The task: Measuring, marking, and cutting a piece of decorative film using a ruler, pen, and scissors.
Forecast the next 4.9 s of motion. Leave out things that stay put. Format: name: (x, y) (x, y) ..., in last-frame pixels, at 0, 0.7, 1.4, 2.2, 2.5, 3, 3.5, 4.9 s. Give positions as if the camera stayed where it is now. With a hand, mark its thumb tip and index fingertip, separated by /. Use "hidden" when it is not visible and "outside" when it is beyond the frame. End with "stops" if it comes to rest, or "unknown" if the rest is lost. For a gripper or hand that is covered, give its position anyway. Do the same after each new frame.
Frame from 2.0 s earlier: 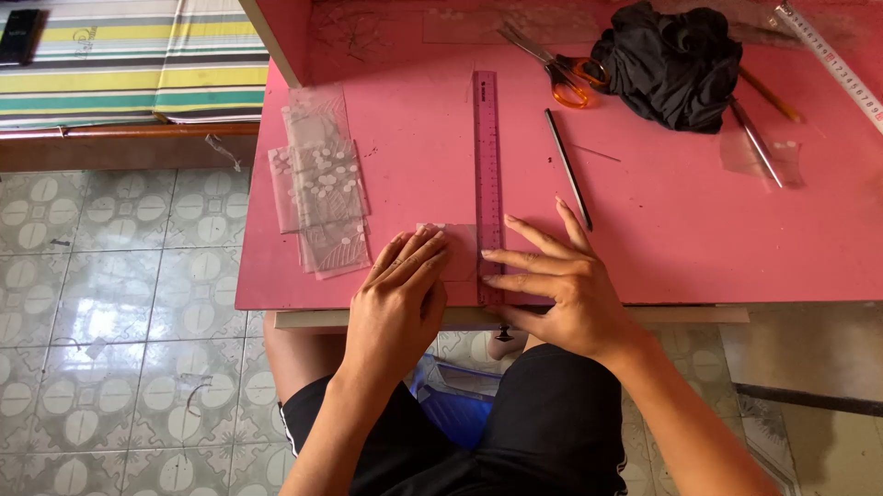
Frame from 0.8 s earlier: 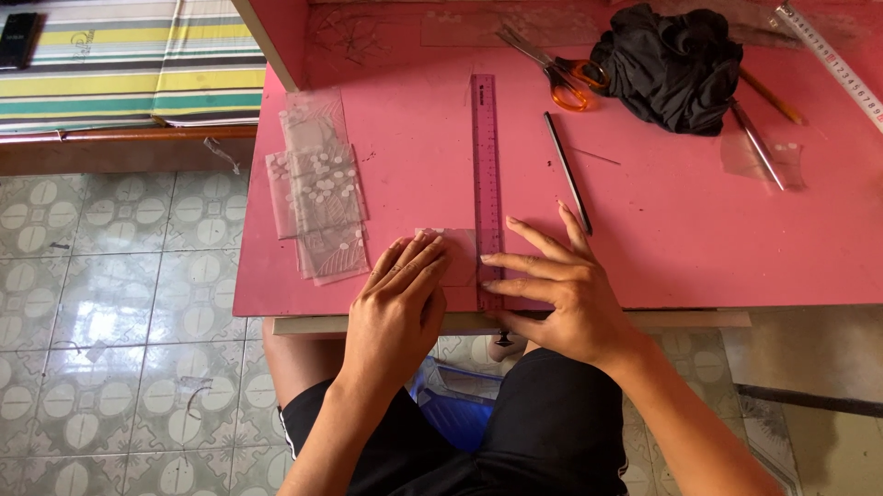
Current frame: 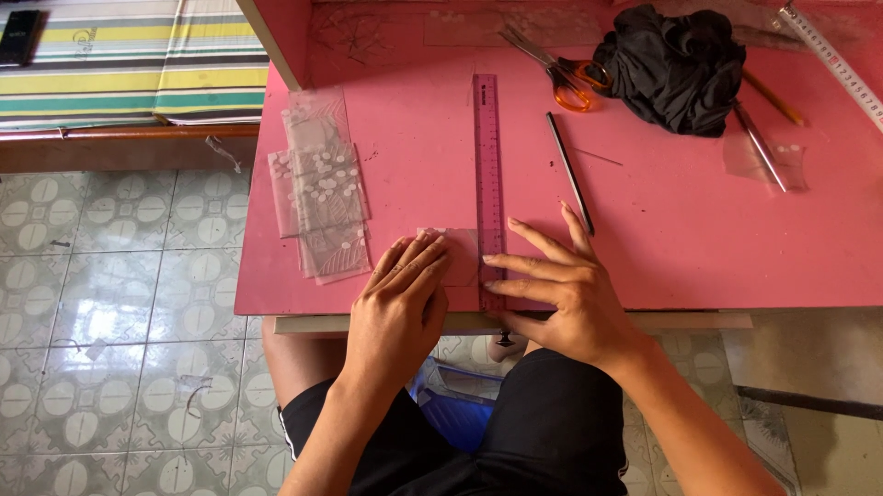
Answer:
black pen: (571, 174) (571, 174) (571, 174) (571, 174) (571, 174) (571, 174) (573, 145) (581, 191)
left hand: (435, 278)/(451, 259) (460, 263)/(470, 243) (492, 313)/(498, 227) (488, 310)/(497, 225) (484, 308)/(496, 223) (486, 307)/(494, 225) stops
right hand: (492, 310)/(488, 293) (485, 312)/(490, 295) (489, 311)/(494, 274) (496, 307)/(491, 274) (497, 309)/(490, 275) (551, 225)/(558, 199) (567, 197)/(557, 192) (534, 213)/(537, 209)

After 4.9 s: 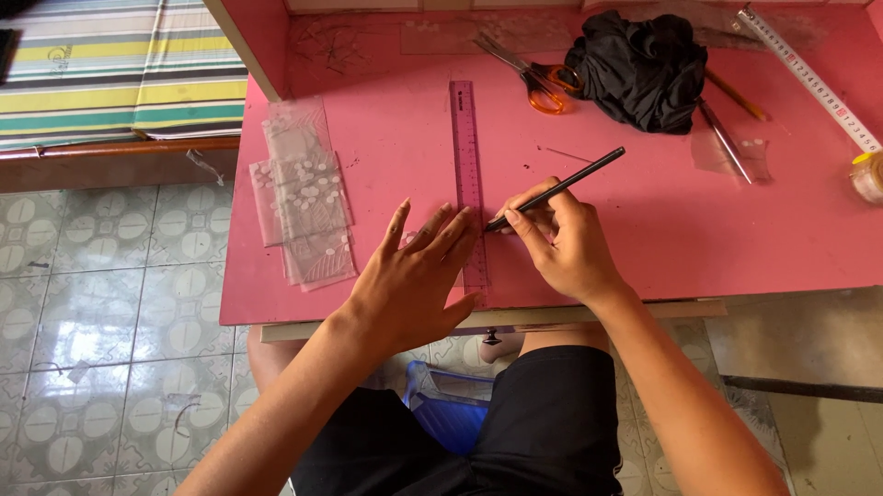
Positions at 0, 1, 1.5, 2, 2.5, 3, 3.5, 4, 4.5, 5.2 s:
pink transparent ruler: (469, 193) (469, 192) (470, 193) (470, 192) (469, 192) (469, 192) (470, 191) (464, 194) (523, 162) (520, 156)
black pen: (556, 189) (555, 187) (552, 221) (554, 234) (550, 189) (534, 217) (520, 156) (572, 164) stops
translucent film piece with leaf pattern: (441, 256) (442, 255) (441, 257) (442, 254) (441, 256) (441, 256) (441, 256) (425, 266) (446, 264) (459, 117)
left hand: (476, 303)/(475, 231) (475, 301)/(477, 227) (473, 303)/(476, 228) (477, 302)/(474, 229) (477, 302)/(476, 226) (475, 304)/(473, 230) (477, 304)/(477, 225) (431, 280)/(436, 231) (425, 282)/(436, 254) (478, 150)/(479, 133)
right hand: (512, 212)/(516, 208) (510, 210)/(513, 207) (506, 250)/(508, 246) (509, 266)/(511, 261) (509, 221)/(509, 215) (500, 253)/(495, 250) (491, 194)/(491, 185) (562, 202)/(578, 159) (535, 238)/(524, 201) (488, 149)/(489, 132)

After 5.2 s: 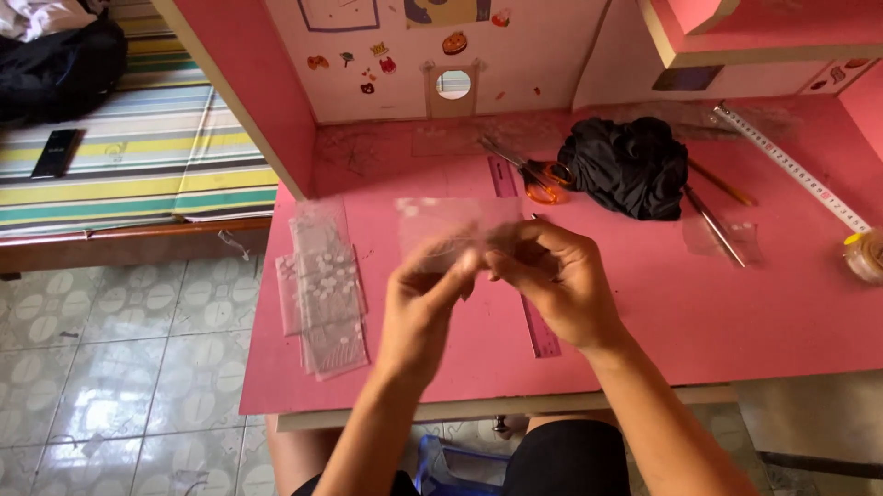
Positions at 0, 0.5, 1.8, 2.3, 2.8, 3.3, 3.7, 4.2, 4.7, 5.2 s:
orange-handled scissors: (531, 169) (531, 169) (537, 133) (505, 144) (482, 142) (475, 149) stops
translucent film piece with leaf pattern: (458, 234) (419, 135) (366, 82) (405, 94) (404, 89) (409, 96) stops
left hand: (475, 263)/(476, 245) (452, 143)/(449, 124) (397, 97)/(410, 82) (446, 107)/(439, 103) (454, 115)/(437, 106) (454, 115)/(437, 104) (455, 112)/(443, 123) (458, 116)/(441, 121) (457, 115)/(439, 129) (453, 115)/(437, 118)
right hand: (484, 261)/(485, 247) (571, 214)/(564, 199) (524, 182)/(516, 189) (472, 172)/(472, 181) (486, 173)/(453, 177) (480, 185)/(452, 196) (481, 186)/(459, 202) (480, 185)/(460, 204) stops

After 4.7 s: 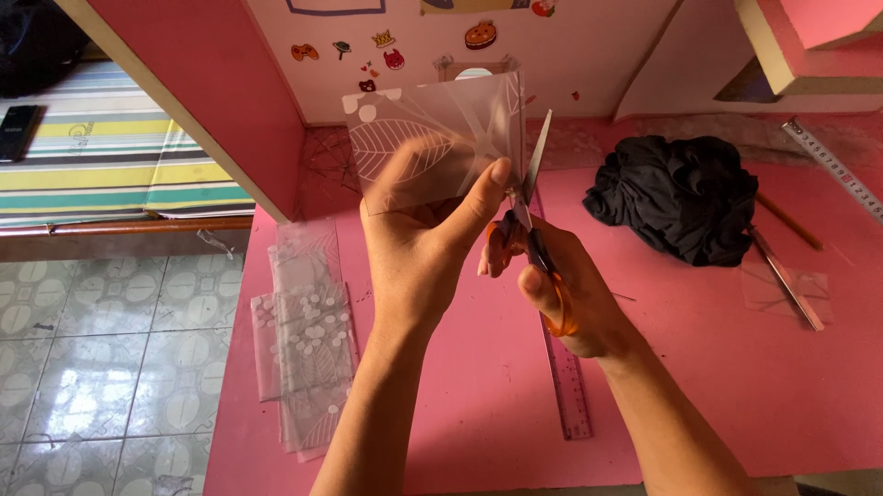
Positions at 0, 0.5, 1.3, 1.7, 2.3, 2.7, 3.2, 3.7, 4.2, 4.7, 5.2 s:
translucent film piece with leaf pattern: (435, 141) (426, 138) (422, 136) (419, 135) (416, 134) (414, 135) stops
left hand: (502, 170)/(473, 185) (495, 167)/(470, 167) (493, 167)/(465, 174) (493, 165)/(466, 179) (490, 164)/(462, 180) (489, 166)/(461, 176) (487, 162)/(458, 181) (483, 161)/(453, 185) (485, 158)/(445, 196) (484, 157)/(438, 199) (483, 157)/(446, 196)
right hand: (527, 271)/(488, 267) (520, 267)/(488, 274) (504, 261)/(493, 280) (498, 261)/(495, 278) (492, 259)/(495, 277) (488, 260)/(496, 280) (486, 257)/(507, 290) (485, 256)/(504, 287) (484, 255)/(501, 281) (483, 255)/(500, 280) (484, 255)/(510, 286)

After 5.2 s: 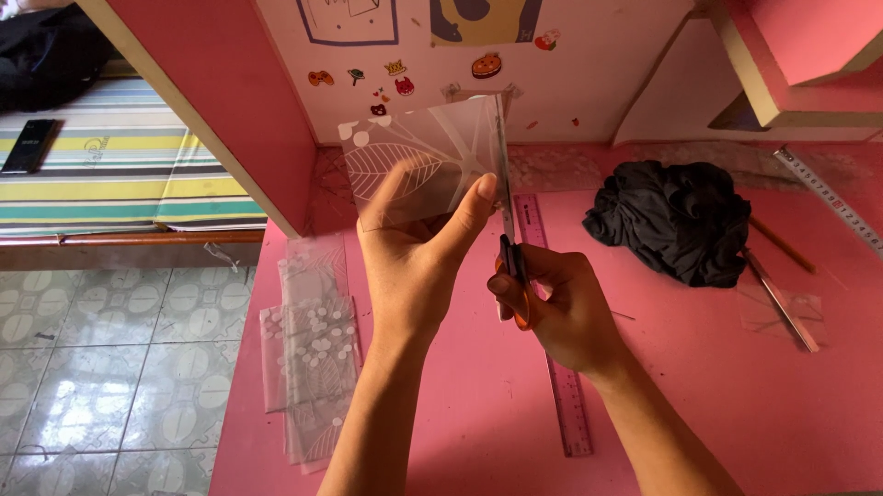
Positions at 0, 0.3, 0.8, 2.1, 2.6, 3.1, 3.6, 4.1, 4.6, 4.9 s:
orange-handled scissors: (508, 230) (507, 230) (503, 241) (548, 236) (547, 235) (544, 235) stops
translucent film piece with leaf pattern: (422, 161) (423, 161) (417, 177) (469, 210) (469, 209) stops
left hand: (490, 182)/(455, 217) (490, 183)/(453, 216) (462, 173)/(472, 172) (519, 195)/(505, 246) (518, 195)/(507, 246) (514, 197)/(506, 244) (512, 195)/(507, 242) (512, 195)/(499, 244) (509, 193)/(500, 241) (508, 195)/(505, 237)
right hand: (489, 273)/(513, 303) (489, 271)/(502, 294) (489, 285)/(490, 306) (522, 269)/(509, 288) (518, 270)/(512, 288) (515, 268)/(513, 297) (514, 267)/(508, 293) (512, 267)/(514, 302) (514, 264)/(517, 297) (512, 266)/(528, 304)

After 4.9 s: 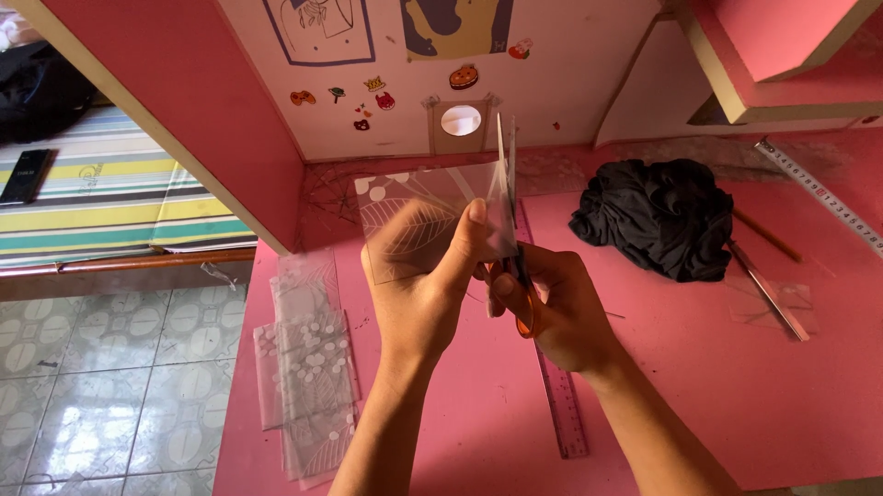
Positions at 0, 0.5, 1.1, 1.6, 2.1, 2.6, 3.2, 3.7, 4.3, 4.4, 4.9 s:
pink transparent ruler: (548, 329) (548, 329) (548, 329) (548, 329) (548, 329) (548, 329) (548, 329) (548, 329) (548, 329) (548, 329) (551, 349)
orange-handled scissors: (516, 240) (515, 239) (513, 240) (510, 237) (544, 209) (631, 178) (584, 183) (490, 292) (450, 314) (448, 318) (452, 355)
translucent film piece with leaf pattern: (436, 220) (436, 219) (434, 220) (433, 219) (388, 187) (445, 168) (456, 181) hidden hidden hidden hidden
translucent film piece with flower pattern: (305, 368) (305, 368) (305, 368) (305, 368) (305, 368) (305, 368) (305, 368) (319, 374) (337, 398) (340, 411) (434, 427)
left hand: (479, 205)/(480, 246) (479, 203)/(475, 249) (478, 203)/(474, 250) (476, 202)/(476, 246) (432, 188)/(435, 185) (431, 201)/(434, 198) (457, 214)/(471, 204) (367, 385)/(353, 328) (239, 396)/(346, 319) (204, 416)/(362, 343) (407, 415)/(435, 420)
right hand: (493, 273)/(512, 309) (493, 273)/(505, 305) (490, 272)/(516, 312) (491, 274)/(513, 310) (530, 234)/(550, 283) (593, 197)/(582, 175) (551, 214)/(568, 205) (522, 284)/(522, 272) (483, 304)/(481, 293) (473, 307)/(477, 296) outside/(548, 427)

